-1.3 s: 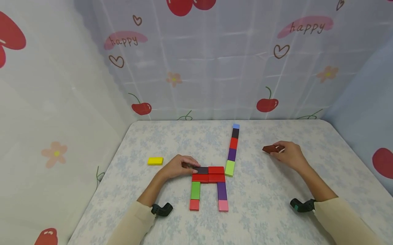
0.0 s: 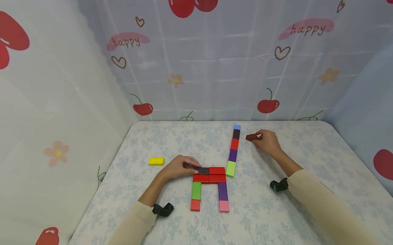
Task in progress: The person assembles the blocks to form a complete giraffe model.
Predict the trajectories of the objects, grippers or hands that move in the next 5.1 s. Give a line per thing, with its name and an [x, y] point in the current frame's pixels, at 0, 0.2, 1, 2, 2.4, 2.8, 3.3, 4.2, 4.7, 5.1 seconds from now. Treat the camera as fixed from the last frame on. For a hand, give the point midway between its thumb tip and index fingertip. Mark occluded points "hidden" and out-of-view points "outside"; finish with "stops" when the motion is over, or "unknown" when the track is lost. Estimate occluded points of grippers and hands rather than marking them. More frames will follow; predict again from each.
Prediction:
brown triangular block: [252, 137] [252, 135] [249, 129] stops
right hand: [257, 138] [256, 137] [254, 133] [252, 131] [251, 131] [251, 131] [255, 137] [240, 165] [234, 172] [234, 174]

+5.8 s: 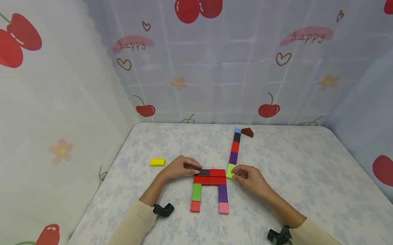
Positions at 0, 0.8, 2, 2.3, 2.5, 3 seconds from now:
yellow rectangular block: [157, 163] [157, 163] [176, 173] [182, 174] [185, 174] [186, 174]
left hand: [201, 170] [166, 158] [180, 175] [186, 176] [189, 175] [190, 175]

